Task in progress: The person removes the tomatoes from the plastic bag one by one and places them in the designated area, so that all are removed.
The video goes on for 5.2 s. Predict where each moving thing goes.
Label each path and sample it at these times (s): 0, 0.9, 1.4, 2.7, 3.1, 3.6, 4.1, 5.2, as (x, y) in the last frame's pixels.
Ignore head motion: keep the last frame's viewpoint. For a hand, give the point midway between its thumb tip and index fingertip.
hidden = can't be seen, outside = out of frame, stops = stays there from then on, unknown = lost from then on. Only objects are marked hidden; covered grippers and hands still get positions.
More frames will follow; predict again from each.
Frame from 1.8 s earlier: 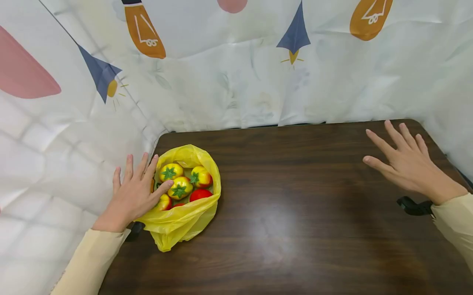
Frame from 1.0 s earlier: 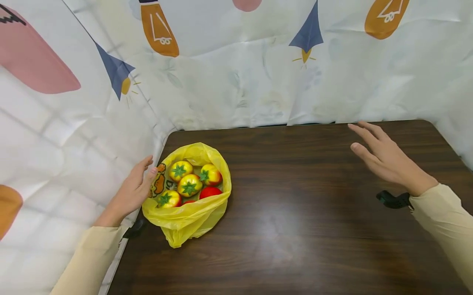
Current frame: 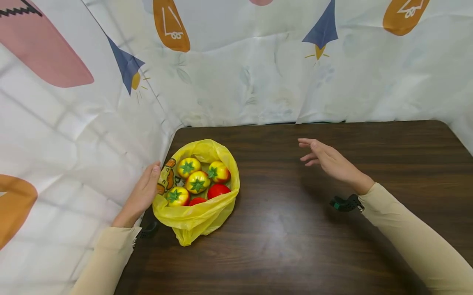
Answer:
yellow plastic bag: (197, 191) (197, 191) (204, 190) (213, 191) (225, 192) (240, 193) (258, 194) (301, 198)
left hand: (148, 164) (160, 166) (166, 169) (172, 170) (182, 170) (196, 170) (212, 172) (252, 174)
right hand: (299, 141) (249, 158) (240, 160) (242, 165) (255, 166) (268, 165) (285, 165) (331, 169)

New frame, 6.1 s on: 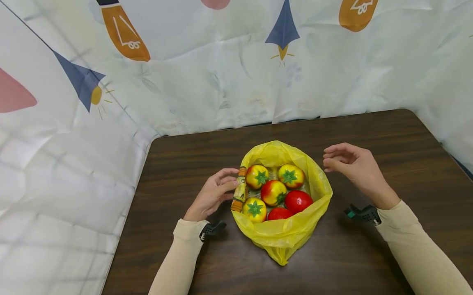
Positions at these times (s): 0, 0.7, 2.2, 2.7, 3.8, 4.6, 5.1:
red tomato: (299, 202) (299, 202) (299, 203) (299, 202) (306, 185) (319, 166) (328, 158)
right hand: (319, 159) (295, 189) (292, 207) (293, 205) (304, 187) (318, 167) (328, 158)

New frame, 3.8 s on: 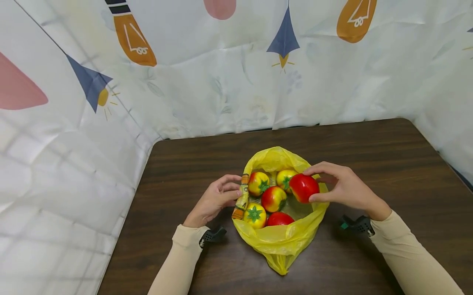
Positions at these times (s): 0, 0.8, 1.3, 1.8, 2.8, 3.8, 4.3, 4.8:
red tomato: (304, 188) (316, 169) (325, 162) (330, 160) (333, 166) (330, 168) stops
right hand: (302, 190) (316, 171) (326, 162) (330, 160) (329, 165) (331, 165) (328, 159) (306, 161)

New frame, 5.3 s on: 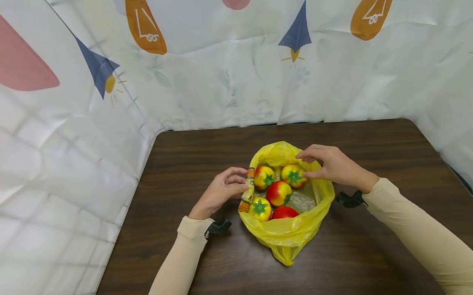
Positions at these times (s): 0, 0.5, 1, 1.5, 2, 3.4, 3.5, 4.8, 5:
yellow-red tomato with green stem: (293, 175) (294, 176) (294, 177) (294, 178) (297, 175) (341, 149) (344, 149) (363, 156) (364, 158)
right hand: (295, 169) (292, 174) (292, 177) (291, 178) (295, 176) (341, 150) (344, 150) (366, 158) (366, 159)

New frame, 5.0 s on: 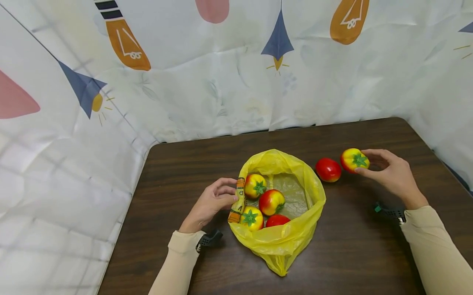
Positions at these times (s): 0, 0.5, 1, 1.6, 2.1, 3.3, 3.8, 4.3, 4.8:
right hand: (356, 161) (355, 164) (353, 165) (355, 166) (361, 162) (333, 152) (309, 163) (292, 175) (284, 190)

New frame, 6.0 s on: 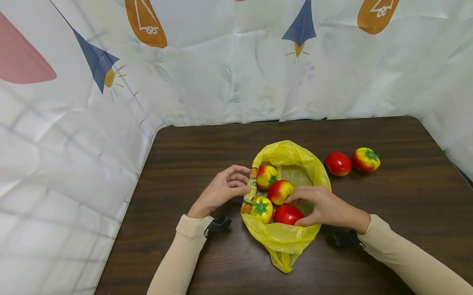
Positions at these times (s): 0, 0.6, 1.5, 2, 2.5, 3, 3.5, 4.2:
red tomato: (288, 216) (291, 217) (296, 209) (303, 200) (318, 185) (337, 175) (347, 176) (348, 181)
right hand: (284, 217) (287, 220) (294, 210) (303, 201) (320, 186) (342, 176) (353, 177) (352, 182)

